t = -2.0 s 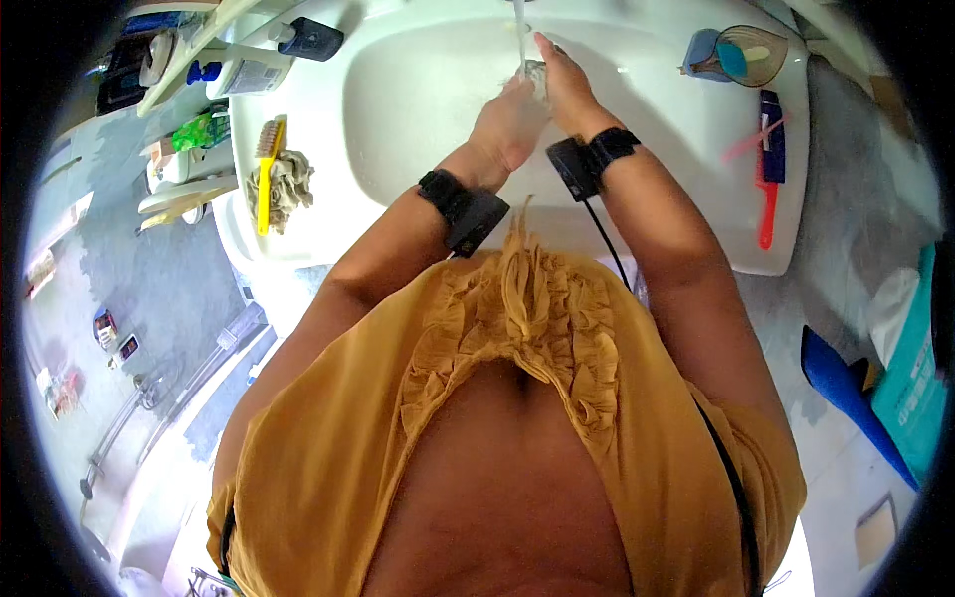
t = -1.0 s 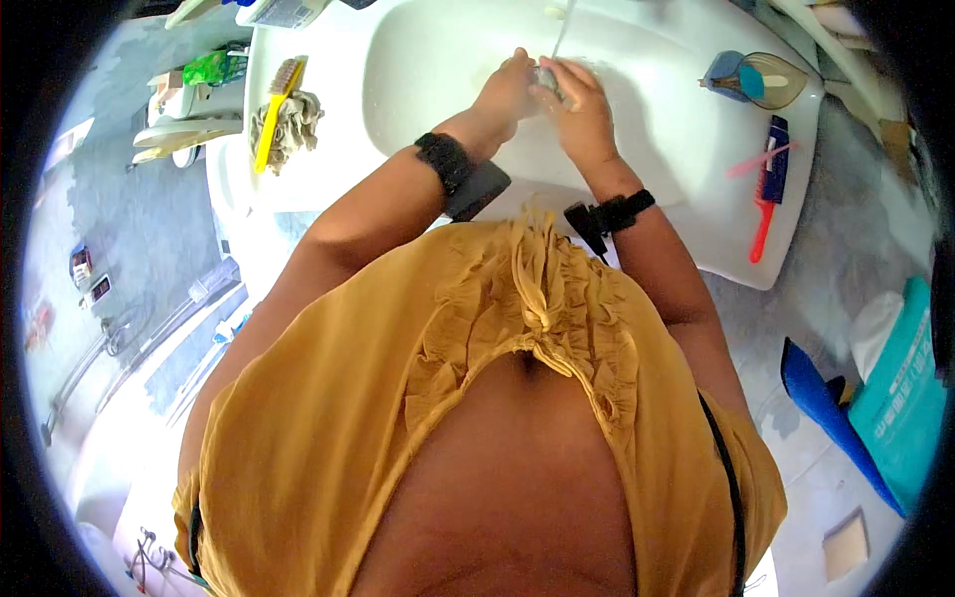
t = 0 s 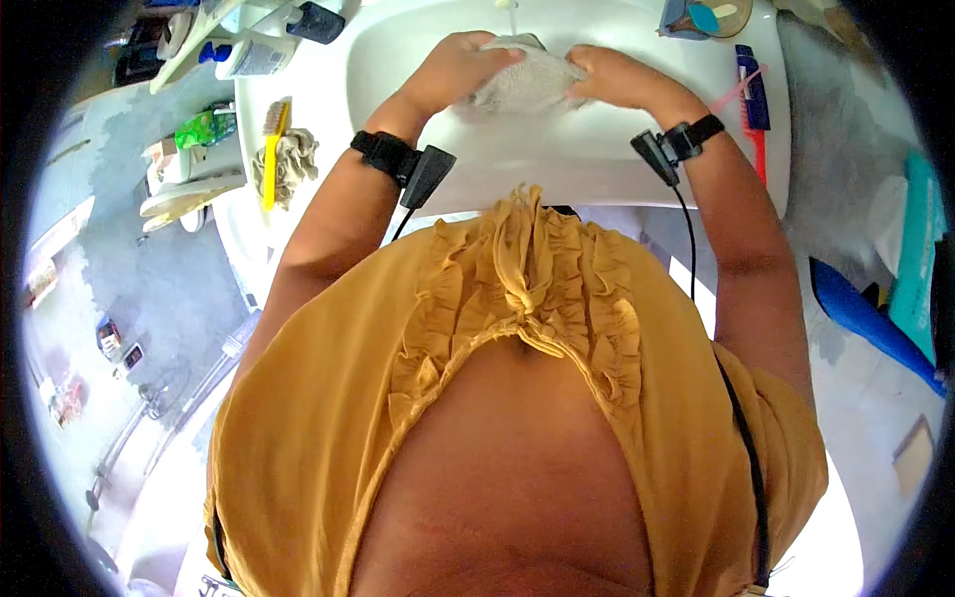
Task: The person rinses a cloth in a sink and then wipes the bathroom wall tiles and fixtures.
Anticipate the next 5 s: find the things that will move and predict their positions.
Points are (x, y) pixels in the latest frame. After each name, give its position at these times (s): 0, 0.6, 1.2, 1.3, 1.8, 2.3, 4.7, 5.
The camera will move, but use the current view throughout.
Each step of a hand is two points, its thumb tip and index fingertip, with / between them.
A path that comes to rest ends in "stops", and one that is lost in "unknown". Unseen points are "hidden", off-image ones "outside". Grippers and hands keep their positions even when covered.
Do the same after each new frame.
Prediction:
light grey cleaning cloth: (525, 79) (479, 71) (495, 68) (501, 63) (485, 49) (514, 70) (502, 86) (512, 70)
left hand: (518, 60)/(509, 64) (479, 54)/(496, 54) (458, 52)/(450, 53) (471, 41)/(500, 49) (479, 48)/(512, 56) (503, 52)/(534, 57) (508, 69)/(520, 75) (436, 61)/(430, 58)
right hand: (568, 88)/(569, 67) (501, 63)/(503, 63) (504, 25)/(491, 34) (522, 25)/(505, 34) (478, 63)/(492, 63) (507, 43)/(507, 31) (501, 64)/(503, 67) (576, 27)/(569, 27)

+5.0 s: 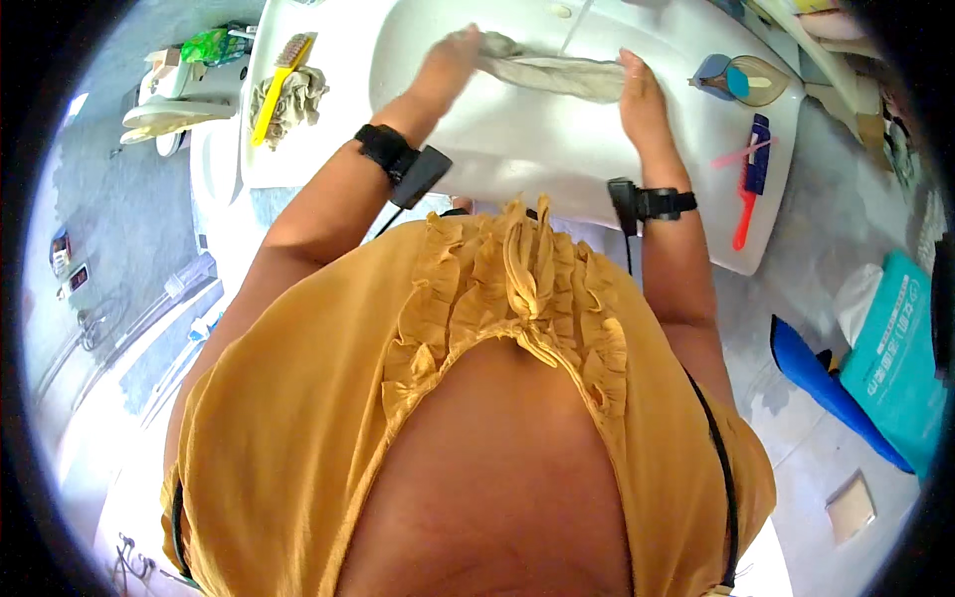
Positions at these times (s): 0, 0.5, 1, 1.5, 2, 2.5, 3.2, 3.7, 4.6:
light grey cleaning cloth: (551, 73) (553, 47) (549, 80) (539, 70) (521, 65) (502, 46) (511, 58) (518, 66) hidden
left hand: (484, 40)/(475, 36) (536, 64)/(551, 71) (572, 87)/(588, 70) (491, 64)/(496, 57) (494, 27)/(547, 46) (511, 29)/(540, 44) (514, 43)/(530, 48) (517, 45)/(541, 62) (500, 57)/(516, 67)
right hand: (629, 57)/(617, 53) (535, 62)/(539, 38) (613, 67)/(614, 68) (602, 57)/(615, 75) (551, 43)/(554, 40) (494, 58)/(509, 41) (487, 56)/(502, 37) (503, 74)/(528, 51) (498, 65)/(493, 70)

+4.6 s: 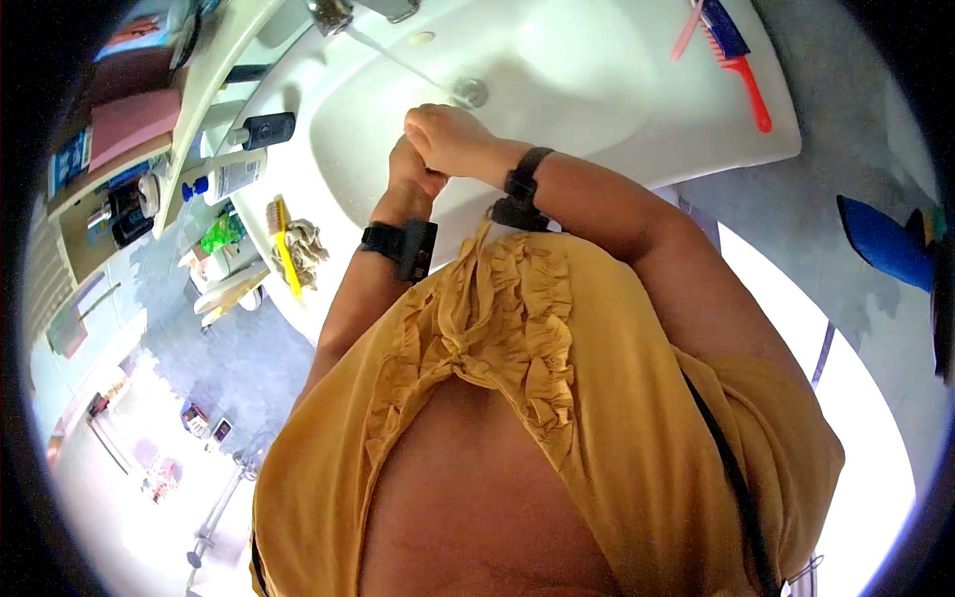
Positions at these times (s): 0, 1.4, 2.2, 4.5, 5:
light grey cleaning cloth: hidden (474, 128) (441, 110) (447, 107) hidden
left hand: (415, 117)/(437, 112) (424, 111)/(473, 110) (425, 108)/(457, 94) (446, 101)/(468, 86) (421, 114)/(441, 103)
right hand: (410, 132)/(415, 134) (464, 116)/(477, 113) (442, 179)/(440, 160) (428, 85)/(432, 65) (405, 142)/(413, 127)

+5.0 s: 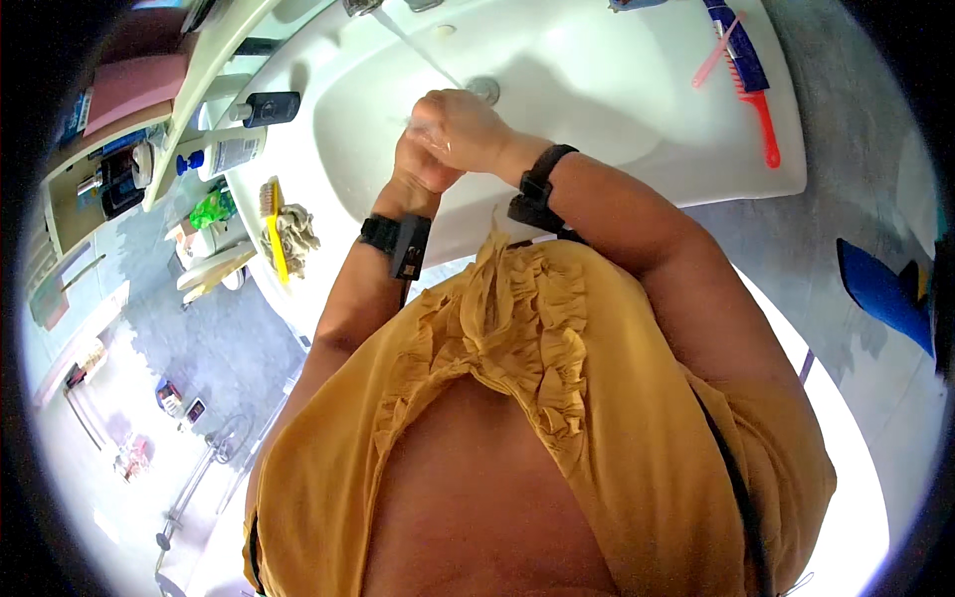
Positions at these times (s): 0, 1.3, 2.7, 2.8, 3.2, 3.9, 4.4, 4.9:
light grey cleaning cloth: hidden (425, 136) (532, 115) (530, 120) (543, 88) (501, 150) (441, 177) (447, 193)
left hand: (430, 107)/(452, 98) (378, 121)/(420, 116) (437, 104)/(474, 74) (447, 94)/(482, 70) (465, 101)/(516, 119) (466, 133)/(514, 138) (427, 120)/(471, 121) (406, 156)/(459, 144)
right hand: (412, 135)/(421, 120) outside (629, 85)/(589, 69) (617, 94)/(585, 76) (602, 42)/(569, 29) (525, 82)/(492, 86) (436, 144)/(432, 102) (386, 145)/(381, 122)

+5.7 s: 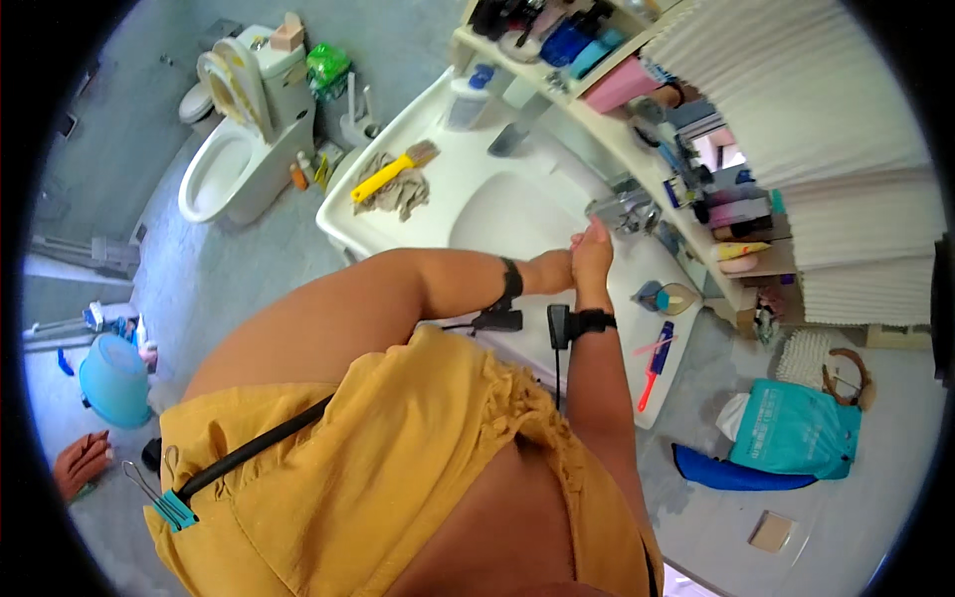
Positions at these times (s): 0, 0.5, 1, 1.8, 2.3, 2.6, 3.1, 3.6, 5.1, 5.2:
light grey cleaning cloth: hidden hidden hidden (572, 378) (530, 469) (516, 467) (513, 458) (522, 453) (598, 551) (603, 550)
left hand: (581, 289)/(582, 283) (555, 283)/(550, 283) (481, 234)/(488, 220) (576, 375)/(580, 364) (531, 329)/(549, 325) (506, 290)/(517, 277) (497, 262)/(507, 240) (512, 254)/(520, 225) (623, 553)/(624, 545) (632, 552)/(633, 546)
right hand: (593, 228)/(589, 216) (567, 238)/(564, 230) (559, 297)/(567, 287) (581, 397)/(596, 393) (552, 461)/(560, 456) (532, 459)/(541, 453) (524, 450)/(536, 446) (539, 444)/(550, 439) (607, 562)/(607, 559) (611, 568)/(609, 568)

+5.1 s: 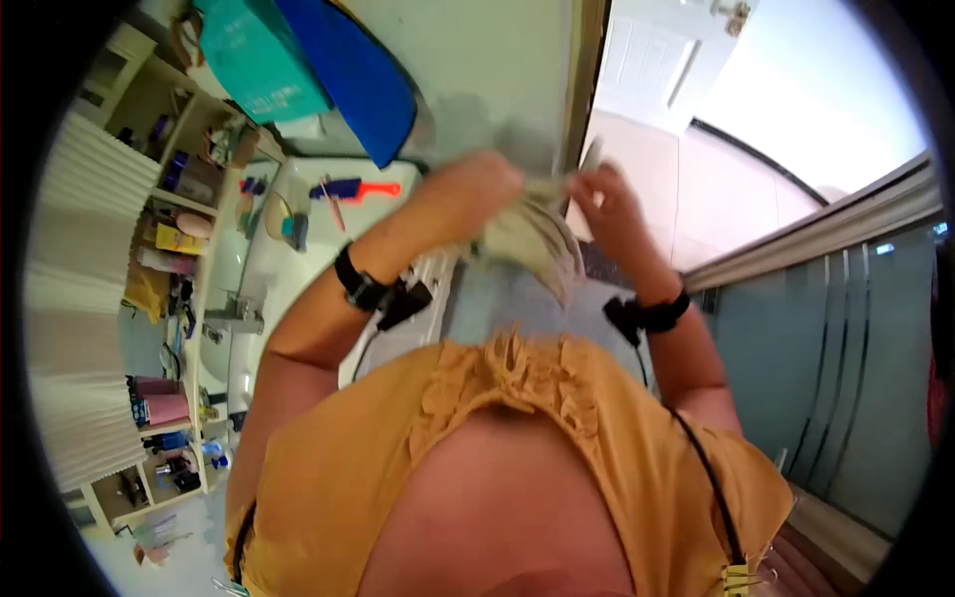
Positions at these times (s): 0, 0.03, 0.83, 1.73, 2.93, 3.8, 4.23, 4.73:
light grey cleaning cloth: (531, 234) (529, 226) (516, 155) (504, 11) (523, 5) (555, 7) hidden hidden
left hand: (513, 200)/(508, 192) (509, 182)/(508, 173) (464, 101)/(445, 92) (519, 35)/(501, 3) outside (588, 11)/outside unknown
right hand: (562, 194)/(563, 191) (573, 181)/(579, 179) (580, 121)/(589, 119) (509, 10)/outside (630, 17)/outside unknown

